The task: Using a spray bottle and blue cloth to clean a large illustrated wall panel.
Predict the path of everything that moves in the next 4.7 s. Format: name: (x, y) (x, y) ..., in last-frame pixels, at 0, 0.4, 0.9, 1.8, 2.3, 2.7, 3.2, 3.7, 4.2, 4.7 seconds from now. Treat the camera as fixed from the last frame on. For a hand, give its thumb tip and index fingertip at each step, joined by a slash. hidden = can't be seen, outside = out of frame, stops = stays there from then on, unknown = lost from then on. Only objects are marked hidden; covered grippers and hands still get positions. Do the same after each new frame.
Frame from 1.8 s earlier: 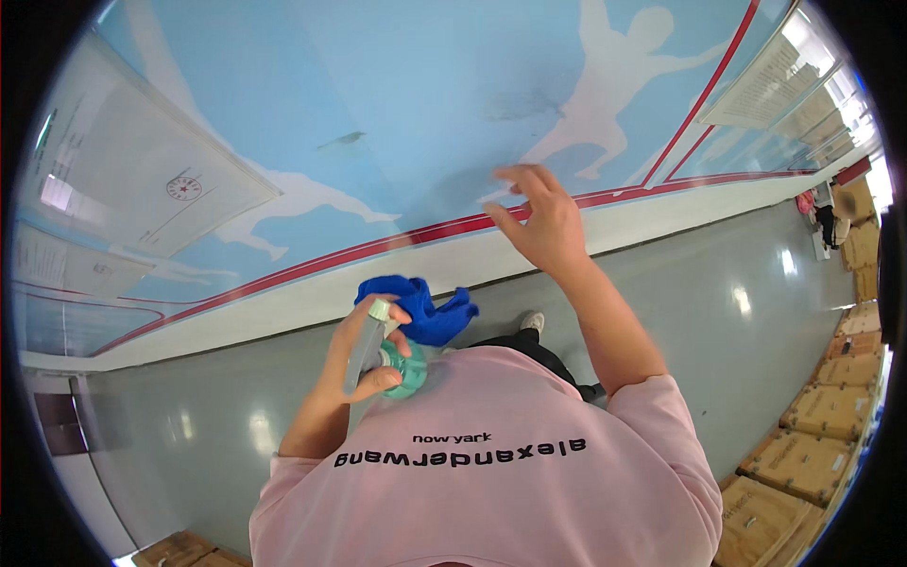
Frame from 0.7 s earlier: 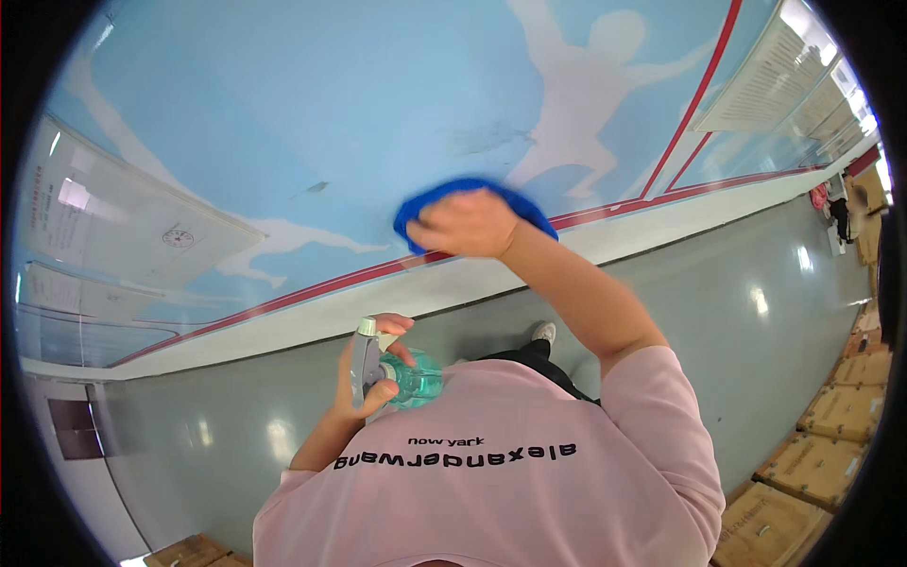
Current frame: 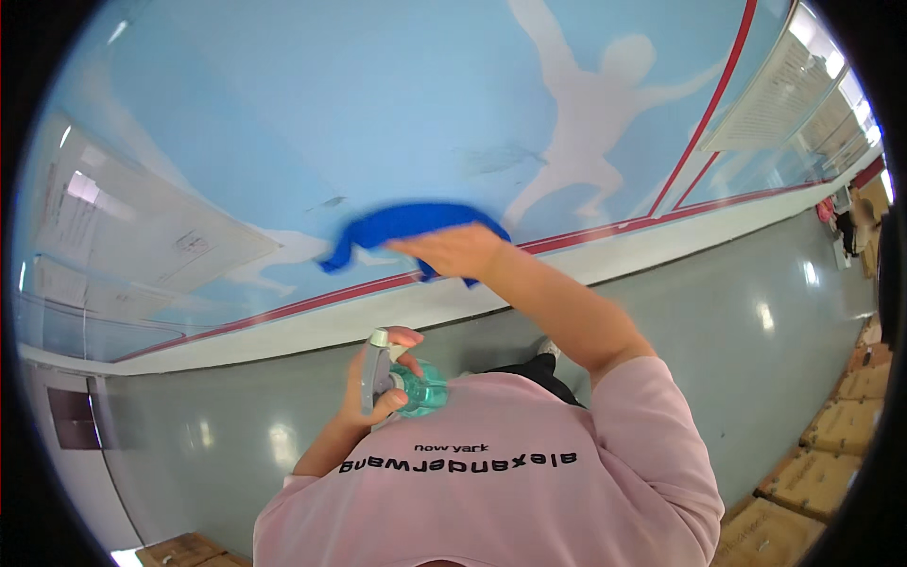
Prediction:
green spray bottle with grey handle: (404, 386) (403, 389) (389, 397) (384, 398) (400, 407) (420, 414) (413, 417) (363, 395) (360, 390) (371, 386)
blue cloth: (411, 227) (458, 258) (408, 357) (392, 352) (413, 362) (422, 366) (421, 368) (379, 348) (386, 351) (402, 345)
left hand: (407, 400)/(409, 341) (407, 408)/(403, 350) (410, 412)/(399, 357) (404, 422)/(391, 365) (421, 433)/(408, 374) (448, 435)/(428, 380) (443, 447)/(425, 382) (385, 425)/(379, 365) (374, 420)/(379, 361) (382, 419)/(391, 360)
right hand: (429, 256)/(389, 247) (465, 280)/(440, 271) (420, 326)/(417, 311) (422, 167)/(458, 183) (404, 173)/(458, 178) (402, 179)/(435, 178) (408, 183)/(454, 185) (458, 164)/(497, 182) (431, 193)/(494, 209) (422, 204)/(488, 234)

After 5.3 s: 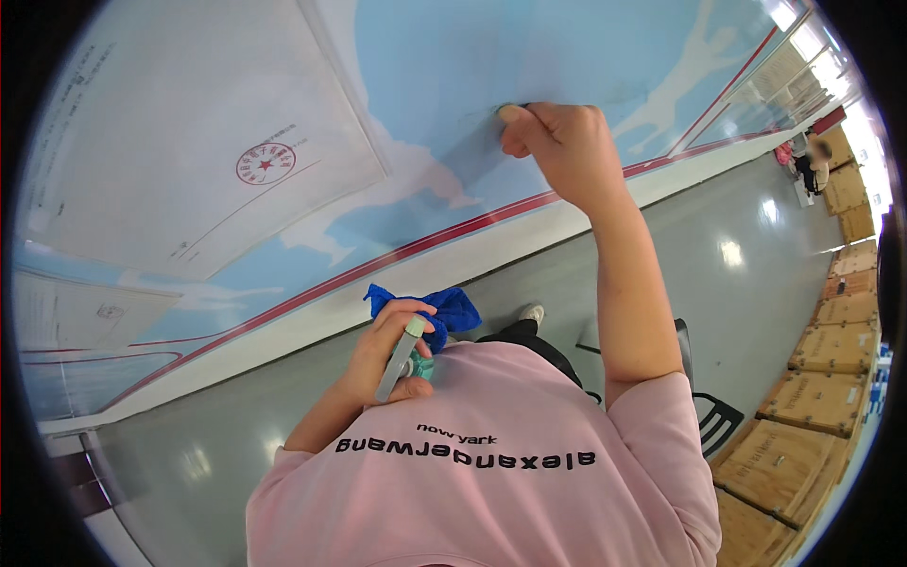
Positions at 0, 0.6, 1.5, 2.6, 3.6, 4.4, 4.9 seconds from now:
right hand: (498, 110)/(514, 139) (474, 137)/(485, 163) (478, 128)/(503, 157) (475, 136)/(498, 158) (459, 140)/(489, 156) (489, 118)/(502, 151) (480, 146)/(493, 166)

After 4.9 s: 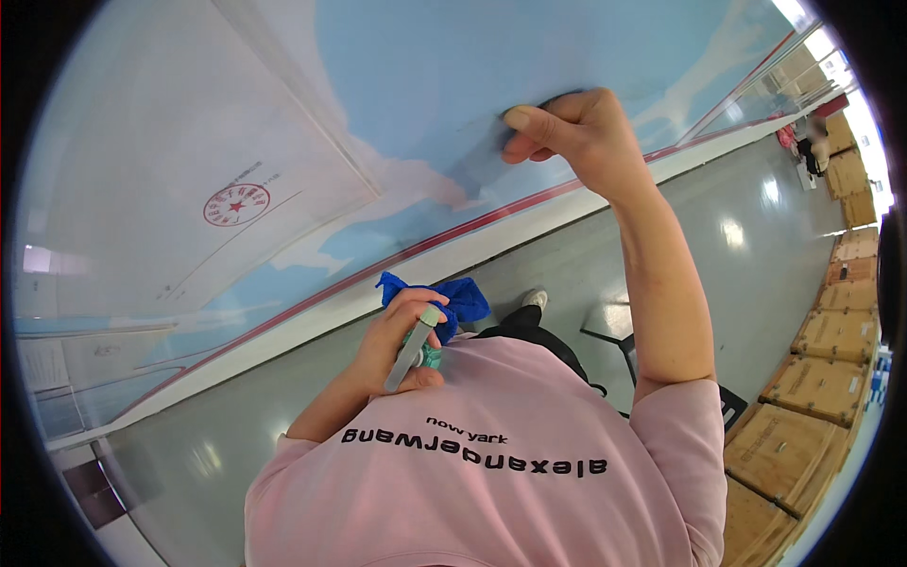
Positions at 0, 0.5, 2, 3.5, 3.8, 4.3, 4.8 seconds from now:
right hand: (504, 118)/(515, 141) (496, 119)/(518, 135) (516, 122)/(568, 25) (500, 120)/(550, 26) (531, 88)/(551, 18) (472, 104)/(516, 24) (500, 96)/(498, 35)

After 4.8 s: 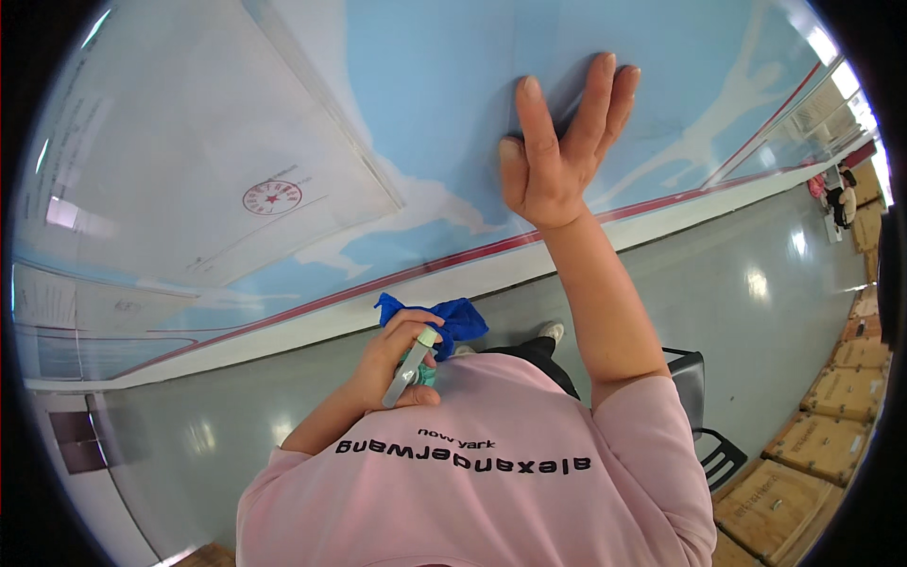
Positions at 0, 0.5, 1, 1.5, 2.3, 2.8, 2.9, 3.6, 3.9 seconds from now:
green spray bottle with grey handle: (417, 373) (414, 373) (416, 377) (413, 378) (544, 346) (645, 338) (637, 328) (627, 307) (628, 314)
blue cloth: (448, 320) (445, 322) (448, 323) (447, 327) (626, 287) (614, 317) (596, 313) (591, 292) (591, 302)
left hand: (442, 407)/(436, 343) (438, 406)/(433, 344) (442, 411)/(436, 346) (437, 410)/(433, 346) (577, 355)/(553, 273) (646, 360)/(644, 282) (611, 283)/(563, 200) (527, 139)/(488, 49) (499, 148)/(508, 51)
right hand: (502, 141)/(501, 81) (462, 165)/(506, 83) (493, 140)/(535, 62) (478, 142)/(525, 70) (607, 321)/(619, 276) (606, 360)/(607, 319) (612, 351)/(614, 315) (603, 324)/(599, 300) (606, 331)/(602, 307)

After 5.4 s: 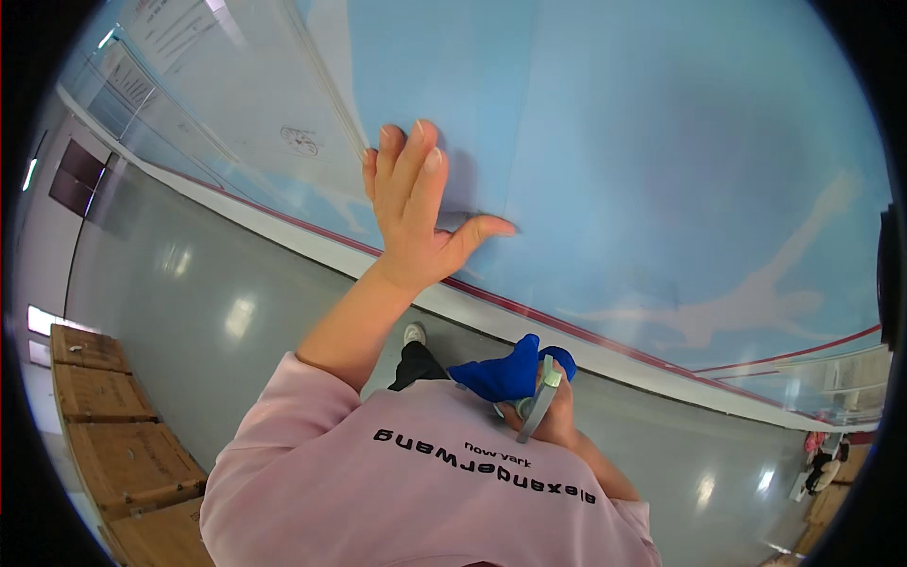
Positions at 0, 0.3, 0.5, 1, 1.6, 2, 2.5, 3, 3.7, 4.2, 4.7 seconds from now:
green spray bottle with grey handle: (529, 407) (529, 398) (519, 398) (517, 411) (506, 409) (517, 408) (513, 407) (520, 415) (523, 426) (535, 420) (531, 419)
blue cloth: (507, 374) (503, 366) (494, 368) (491, 380) (479, 378) (492, 376) (487, 377) (497, 382) (500, 393) (515, 388) (511, 384)
left hand: (510, 230)/(442, 142) (521, 234)/(437, 157) (528, 235)/(445, 152) (524, 230)/(437, 154) (539, 241)/(456, 150) (509, 229)/(442, 164) (521, 226)/(468, 160) (520, 216)/(455, 144) (486, 220)/(456, 161) (524, 265)/(476, 208) (538, 260)/(487, 202)
right hand: (503, 406)/(509, 383) (501, 401)/(506, 377) (493, 400)/(498, 380) (489, 413)/(498, 394) (480, 411)/(481, 390) (490, 409)/(493, 388) (488, 410)/(490, 386) (494, 414)/(500, 394) (496, 422)/(503, 404) (510, 420)/(523, 399) (508, 419)/(520, 397)

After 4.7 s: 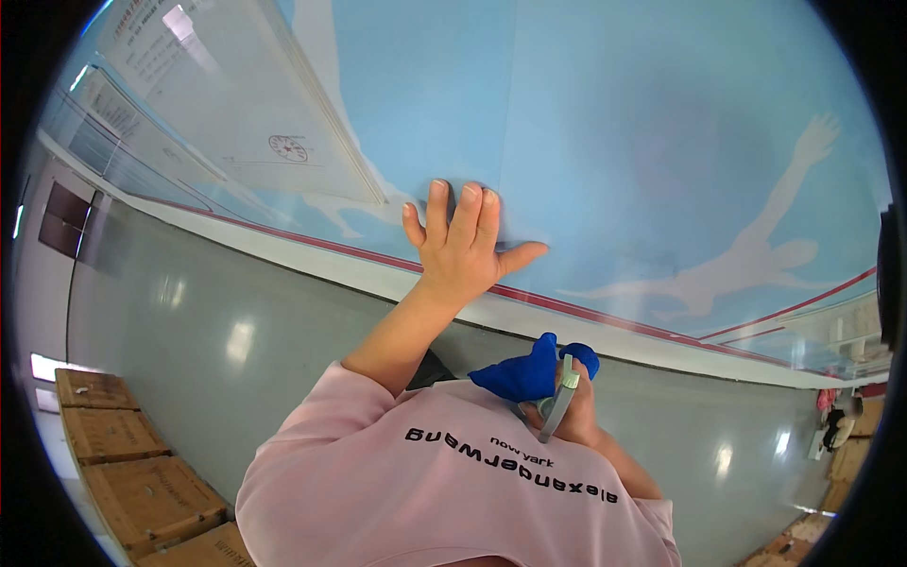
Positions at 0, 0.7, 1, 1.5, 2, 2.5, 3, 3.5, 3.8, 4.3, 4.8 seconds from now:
green spray bottle with grey handle: (550, 405) (549, 426) (542, 423) (544, 421) (549, 421) (538, 410) (549, 413) (536, 397) (532, 387) (514, 396) (520, 410)
blue cloth: (526, 373) (524, 392) (516, 390) (517, 389) (522, 391) (508, 380) (522, 382) (501, 367) (505, 358) (483, 368) (489, 382)
left hand: (541, 243)/(484, 189) (493, 240)/(492, 205) (535, 206)/(406, 116) (489, 187)/(432, 128) (497, 209)/(476, 130) (508, 207)/(482, 117) (513, 226)/(516, 144) (476, 215)/(487, 145) (481, 216)/(491, 142) (492, 202)/(475, 113) (497, 205)/(484, 112)
right hand: (526, 408)/(536, 385) (525, 425)/(533, 405) (519, 423)/(523, 403) (521, 422)/(526, 400) (524, 422)/(529, 401) (514, 412)/(516, 390) (524, 412)/(530, 393) (511, 402)/(520, 379) (505, 393)/(532, 353) (495, 400)/(501, 346) (500, 414)/(509, 365)

